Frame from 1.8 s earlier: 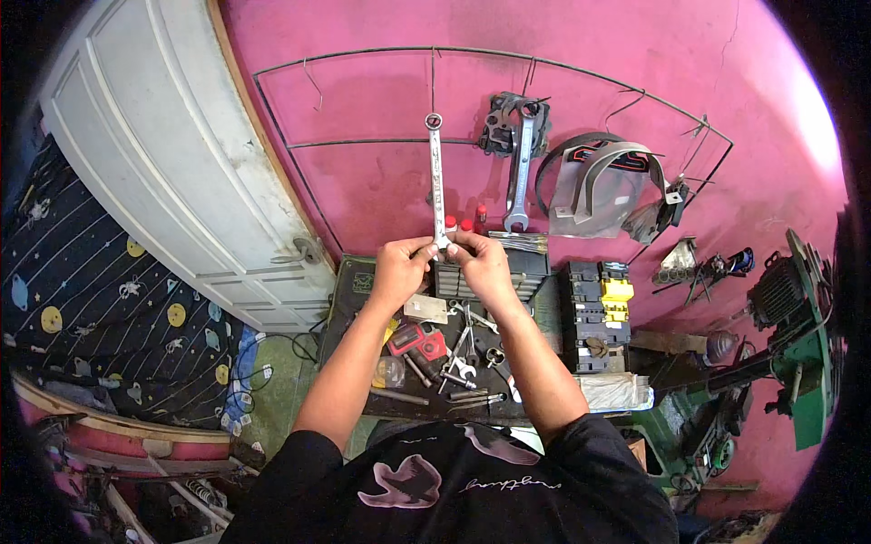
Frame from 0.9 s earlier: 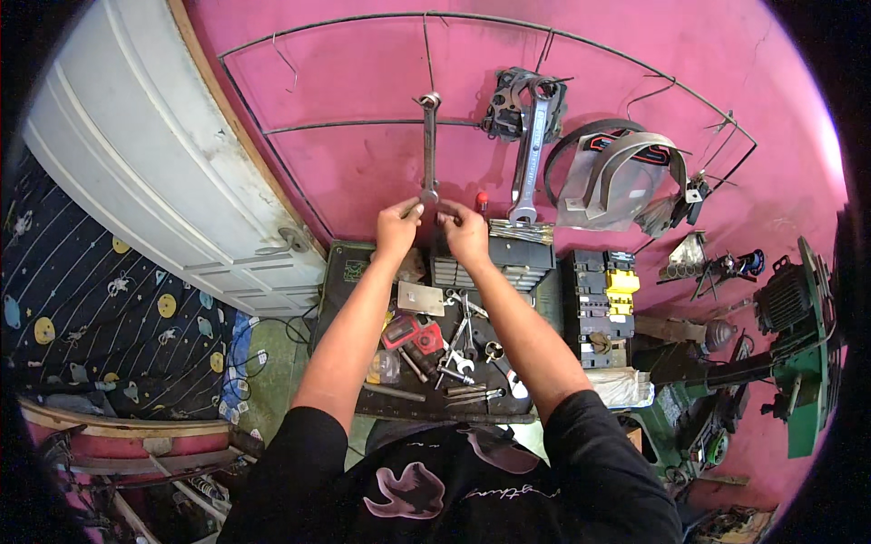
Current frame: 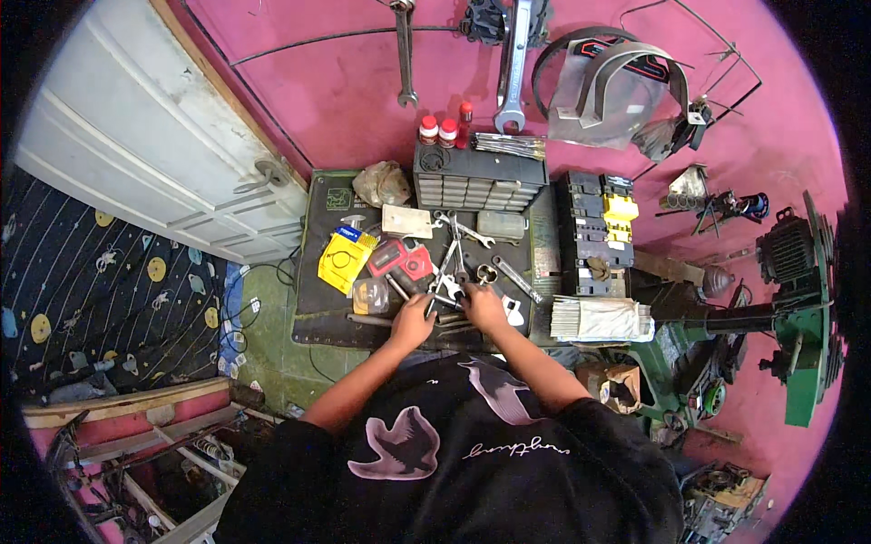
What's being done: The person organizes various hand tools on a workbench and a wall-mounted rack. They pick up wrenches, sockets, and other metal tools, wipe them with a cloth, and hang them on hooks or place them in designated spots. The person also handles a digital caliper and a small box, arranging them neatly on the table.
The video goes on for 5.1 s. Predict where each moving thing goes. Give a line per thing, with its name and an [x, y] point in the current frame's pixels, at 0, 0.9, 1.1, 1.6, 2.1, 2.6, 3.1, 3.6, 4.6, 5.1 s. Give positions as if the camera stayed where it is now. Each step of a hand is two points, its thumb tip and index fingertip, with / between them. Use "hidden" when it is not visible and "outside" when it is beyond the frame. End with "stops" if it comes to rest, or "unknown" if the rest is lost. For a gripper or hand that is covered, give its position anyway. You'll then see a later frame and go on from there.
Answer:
long combination wrench: [457, 246] [457, 246] [457, 246] [457, 246] [457, 246] [457, 246] [457, 246] [450, 258] [421, 223] [410, 135]
large open-ended wrench: [453, 290] [453, 290] [448, 281] [453, 285] [473, 293] [456, 290] [437, 298] stops
left hand: [434, 313]/[432, 294] [418, 301]/[403, 278] [421, 306]/[412, 284] [457, 314]/[446, 308] [479, 314]/[479, 307] [459, 311]/[458, 304] [438, 295]/[435, 292] [456, 279]/[456, 270] [432, 247]/[439, 247] [425, 169]/[432, 162]
right hand: [464, 301]/[466, 287] [444, 300]/[455, 277] [451, 300]/[459, 279] [457, 309]/[469, 294] [483, 314]/[482, 314] [470, 317]/[464, 310] [466, 279]/[468, 277] [462, 281]/[468, 274] [445, 276]/[431, 268] [408, 210]/[419, 186]

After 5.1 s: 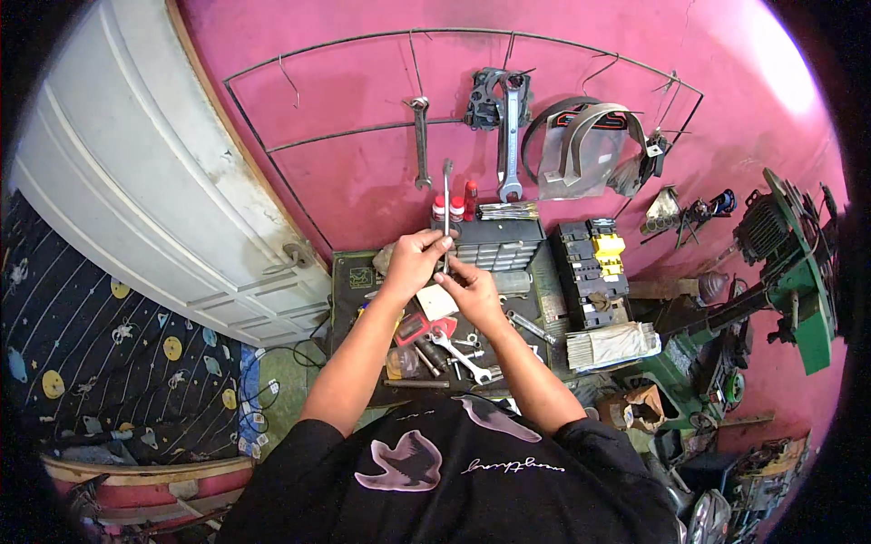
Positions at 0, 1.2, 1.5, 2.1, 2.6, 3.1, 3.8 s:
long combination wrench: [446, 215] [416, 156] [415, 155] [422, 144] stops
flat cream box: [437, 302] [437, 302] [437, 302] [437, 302] [437, 302] [437, 302] [451, 292]
left hand: [448, 241]/[451, 235] [418, 180]/[428, 177] [415, 172]/[426, 171] [419, 167]/[418, 166] [421, 265]/[418, 259] [483, 335]/[479, 328] [468, 321]/[459, 304]
right hand: [437, 278]/[442, 257] [423, 214]/[423, 212] [420, 205]/[419, 205] [432, 186]/[434, 185] [457, 309]/[458, 307] [521, 321]/[520, 316] [520, 312]/[525, 315]

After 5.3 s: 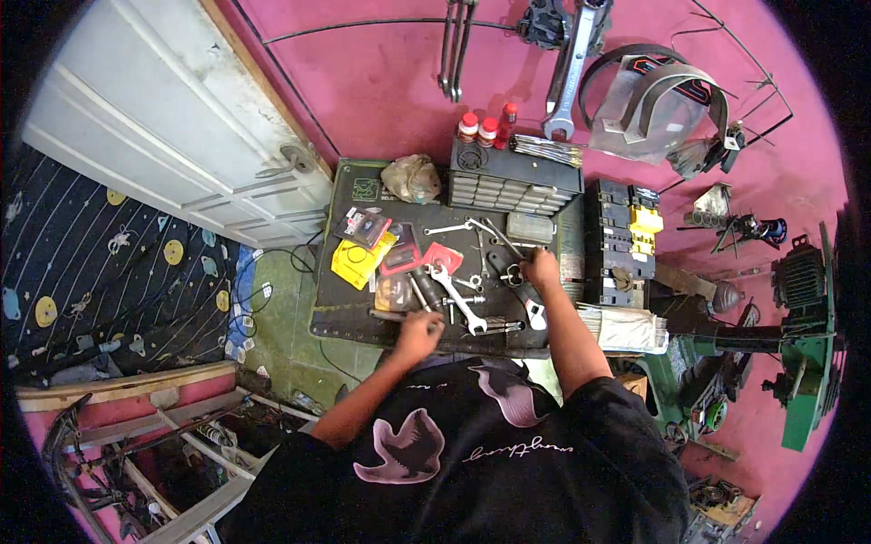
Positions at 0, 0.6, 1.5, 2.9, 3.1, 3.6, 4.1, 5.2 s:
medium combination wrench: [506, 241] [453, 301] [351, 176] [319, 31] stops
left hand: [439, 323]/[437, 315] [458, 319]/[458, 315] [370, 190]/[379, 186] [339, 74]/[343, 70] [359, 117]/[363, 113] [458, 270]/[459, 252] [425, 300]/[418, 279] [446, 278]/[446, 274]
right hand: [523, 264]/[531, 259] [460, 329]/[463, 333] [385, 226]/[378, 220] [408, 146]/[408, 136] [465, 224]/[466, 219] [483, 273]/[485, 268] [454, 298]/[459, 282] [485, 292]/[488, 289]

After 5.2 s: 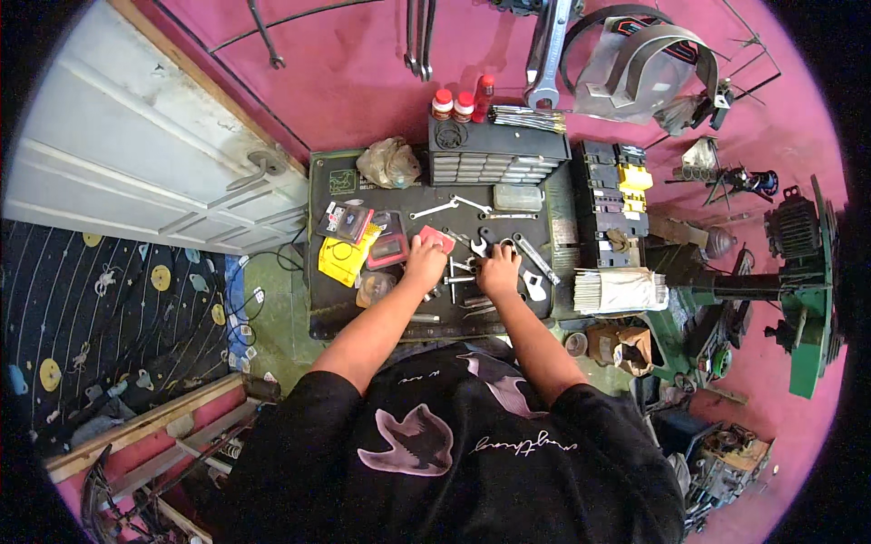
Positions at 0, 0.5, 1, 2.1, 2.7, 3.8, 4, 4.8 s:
shiny combination wrench: hidden [461, 242] [424, 238] [304, 138] [268, 44] [260, 24] stops
small combination wrench: [471, 204] [471, 204] hidden hidden hidden hidden [469, 205] [438, 239]
left hand: [439, 259]/[438, 255] [447, 251]/[444, 248] [414, 253]/[417, 250] [316, 190]/[324, 179] [281, 95]/[289, 90] [358, 157]/[361, 161] [421, 202]/[422, 202] [438, 238]/[438, 244]
right hand: [480, 268]/[483, 264] [475, 263]/[479, 256] [435, 221]/[436, 204] [310, 139]/[297, 129] [261, 45]/[275, 31] [451, 194]/[454, 194] [485, 221]/[483, 215] [451, 254]/[456, 249]

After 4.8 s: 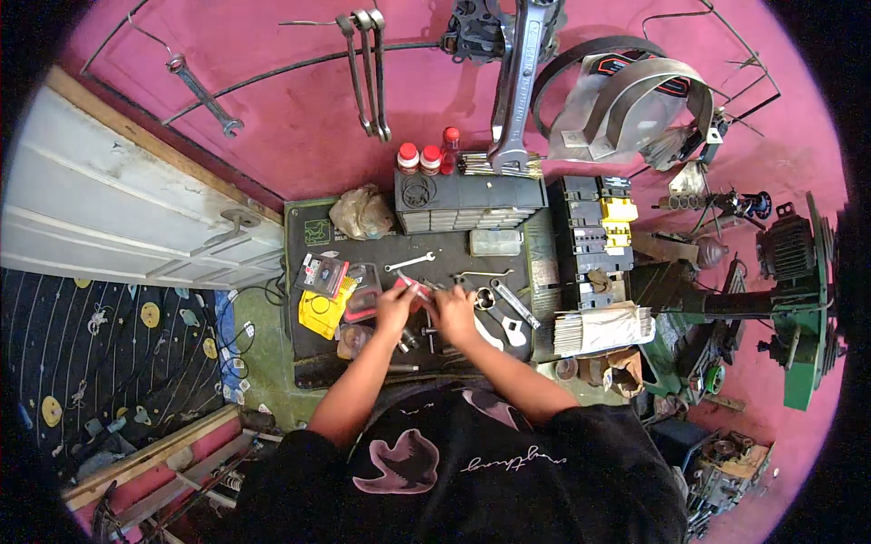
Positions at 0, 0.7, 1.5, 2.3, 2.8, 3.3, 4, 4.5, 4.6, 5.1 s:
small combination wrench: [415, 290] [318, 271] [217, 74] [220, 81] [198, 93] stops
small silver wrench: [411, 261] [411, 261] [411, 261] [411, 261] [411, 261] [412, 261] [409, 302] [394, 304] [390, 304] [367, 306]
left hand: [416, 287]/[417, 291] [322, 273]/[324, 283] [212, 72]/[229, 70] [212, 85]/[223, 79] [397, 297]/[396, 293] [398, 279]/[395, 260] [396, 297]/[394, 293] [412, 298]/[406, 288] [416, 302]/[408, 293] [367, 264]/[374, 262]
right hand: [429, 303]/[433, 298] [351, 296]/[334, 295] [223, 116]/[223, 111] [237, 115]/[238, 110] [437, 303]/[437, 298] [438, 269]/[438, 262] [442, 294]/[444, 289] [441, 292]/[443, 287] [435, 299]/[439, 291] [380, 289]/[380, 284]

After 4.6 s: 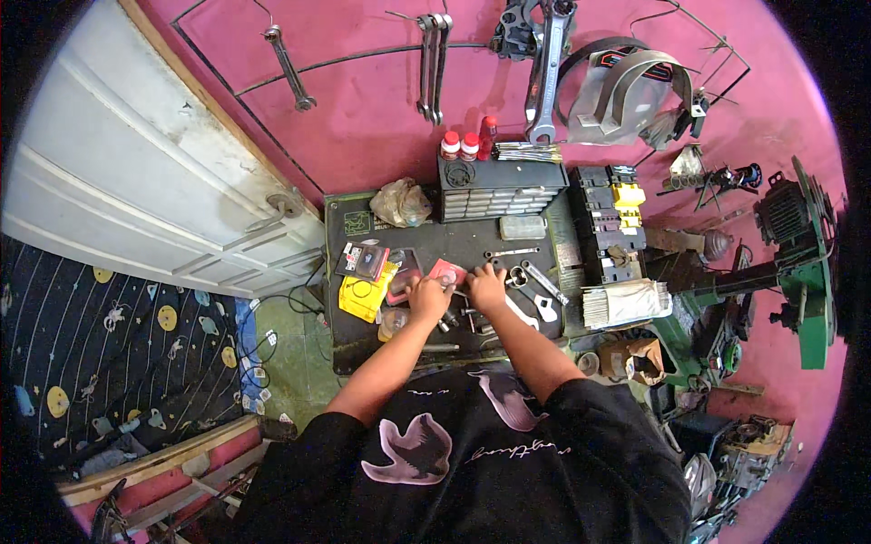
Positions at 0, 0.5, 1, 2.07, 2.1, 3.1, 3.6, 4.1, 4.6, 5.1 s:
small silver wrench: [435, 279] [420, 273] [343, 186] [289, 60] [290, 61] [278, 70] [278, 70] [278, 70] [278, 70] hidden
slim combination wrench: hidden hidden hidden hidden hidden [456, 293] [455, 295] [446, 276] [359, 201] [287, 81]
left hand: [452, 287]/[444, 279] [416, 237]/[421, 237] [339, 150]/[344, 148] [303, 71]/[305, 76] [305, 80]/[307, 84] [437, 291]/[440, 282] [441, 291]/[441, 284] [426, 277]/[424, 268] [343, 186]/[347, 178] [277, 54]/[280, 58]
right hand: [468, 285]/[471, 279] [427, 260]/[425, 259] [373, 201]/[371, 196] [346, 120]/[344, 113] [359, 131]/[357, 124] [473, 293]/[473, 282] [467, 306]/[471, 298] [463, 277]/[466, 280] [386, 223]/[379, 219] [299, 112]/[292, 116]

